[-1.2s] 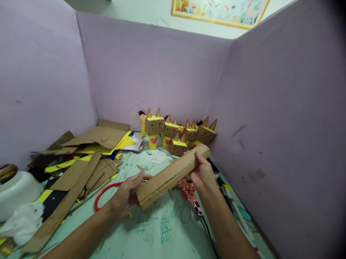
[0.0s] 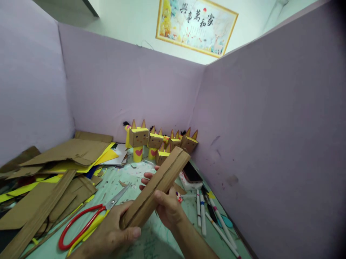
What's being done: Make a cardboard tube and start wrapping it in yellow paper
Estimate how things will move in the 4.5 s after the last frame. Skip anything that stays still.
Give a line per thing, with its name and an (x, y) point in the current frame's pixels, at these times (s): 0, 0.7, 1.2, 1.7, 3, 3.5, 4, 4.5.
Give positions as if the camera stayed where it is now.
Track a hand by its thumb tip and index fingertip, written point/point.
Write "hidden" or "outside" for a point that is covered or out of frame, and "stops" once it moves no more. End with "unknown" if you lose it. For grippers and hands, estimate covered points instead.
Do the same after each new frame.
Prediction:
cardboard tube: (157, 187) (154, 191) (150, 189) (137, 175) (165, 177) (152, 186) (153, 187) (152, 194)
left hand: (141, 227)/(144, 211) (141, 224)/(141, 201) (135, 215)/(134, 193) (122, 194)/(120, 179) (128, 218)/(117, 175) (118, 204)/(121, 192) (116, 203)/(120, 196) (112, 227)/(131, 190)
right hand: (158, 190)/(159, 170) (169, 182)/(165, 168) (186, 164)/(185, 166) (183, 194)/(184, 191) (181, 167)/(175, 166) (171, 173)/(171, 168) stops

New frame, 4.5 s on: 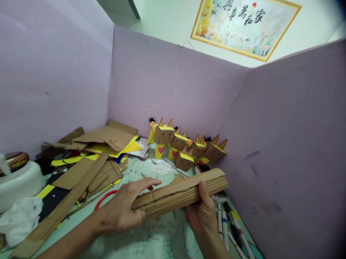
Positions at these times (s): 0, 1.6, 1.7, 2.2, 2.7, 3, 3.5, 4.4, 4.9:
cardboard tube: (180, 194) (185, 192) (185, 193) (184, 193) (189, 194) (190, 194) (188, 195) (182, 190) (174, 193)
left hand: (142, 213)/(160, 184) (155, 211)/(164, 193) (155, 210)/(164, 193) (157, 208)/(166, 193) (158, 212)/(164, 192) (156, 208)/(161, 196) (155, 208)/(160, 203) (152, 203)/(155, 190) (158, 208)/(155, 206)

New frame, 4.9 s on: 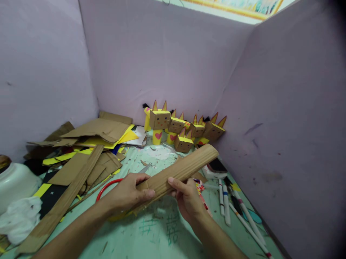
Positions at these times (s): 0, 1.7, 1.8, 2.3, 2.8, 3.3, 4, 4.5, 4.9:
cardboard tube: (173, 176) (138, 134) (140, 135) (174, 176) (178, 182) (182, 186) (195, 175) stops
colorful patterned glue gun: (199, 189) (180, 164) (177, 161) stops
left hand: (157, 192)/(156, 190) (138, 159)/(136, 150) (140, 161)/(139, 153) (164, 193)/(168, 192) (169, 200)/(169, 199) (173, 208)/(170, 201) (150, 171)/(143, 178) (144, 171)/(132, 188) (152, 186)/(157, 186)
right hand: (170, 177)/(169, 175) (179, 171)/(180, 174) (176, 168)/(178, 170) (176, 178)/(170, 162) (177, 187)/(174, 172) (197, 164)/(185, 163) (227, 156)/(220, 155) (226, 158)/(219, 157) (224, 158)/(218, 158)

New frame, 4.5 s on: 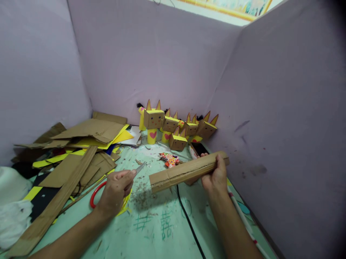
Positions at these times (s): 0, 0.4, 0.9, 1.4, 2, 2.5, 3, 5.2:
cardboard tube: (188, 171) (186, 171) (186, 172) (192, 169) (186, 169) (182, 171) (177, 171) (162, 164)
left hand: (137, 170)/(125, 186) (145, 184)/(150, 183) (146, 187)/(150, 194) (127, 162)/(116, 179) (148, 174)/(143, 183) (152, 181)/(144, 186) (155, 182)/(145, 194) unknown
right hand: (216, 154)/(210, 154) (215, 155)/(209, 154) (212, 156)/(207, 156) (221, 155)/(215, 155) (218, 157)/(211, 155) (212, 156)/(202, 154) (172, 172)/(175, 164) (197, 159)/(197, 164)

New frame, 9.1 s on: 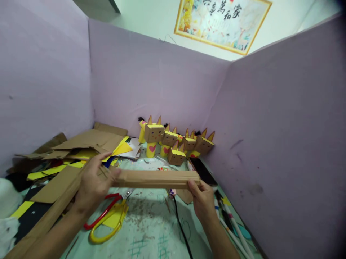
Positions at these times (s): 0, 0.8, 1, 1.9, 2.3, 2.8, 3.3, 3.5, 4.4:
cardboard tube: hidden (162, 207) (173, 209) (150, 199) (122, 198) stops
long creased cardboard strip: (61, 204) (61, 204) (61, 204) (61, 204) (61, 204) (61, 204) (61, 204) (58, 214) (49, 209)
large folded cardboard sheet: (91, 141) (91, 141) (91, 141) (92, 142) (91, 140) (87, 131) (84, 132) (84, 134) (87, 134)

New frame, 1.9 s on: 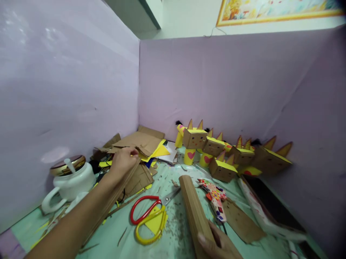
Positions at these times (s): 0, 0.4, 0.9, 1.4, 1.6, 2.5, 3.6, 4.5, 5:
cardboard tube: (196, 217) (165, 205) stops
long creased cardboard strip: (114, 198) (114, 198) (114, 198) (114, 198) (116, 202) (111, 195) (93, 230) hidden hidden
large folded cardboard sheet: (138, 142) (136, 140) (133, 132) (130, 133) (130, 134) (133, 135) (135, 135) (136, 138) (136, 138)
left hand: (143, 154)/(141, 152) (145, 150)/(144, 146) (141, 139)/(139, 133) (139, 139)/(138, 134) (139, 139)/(138, 135) (142, 140)/(141, 136) (145, 141)/(144, 137) (146, 147)/(145, 143) (145, 148)/(144, 144)

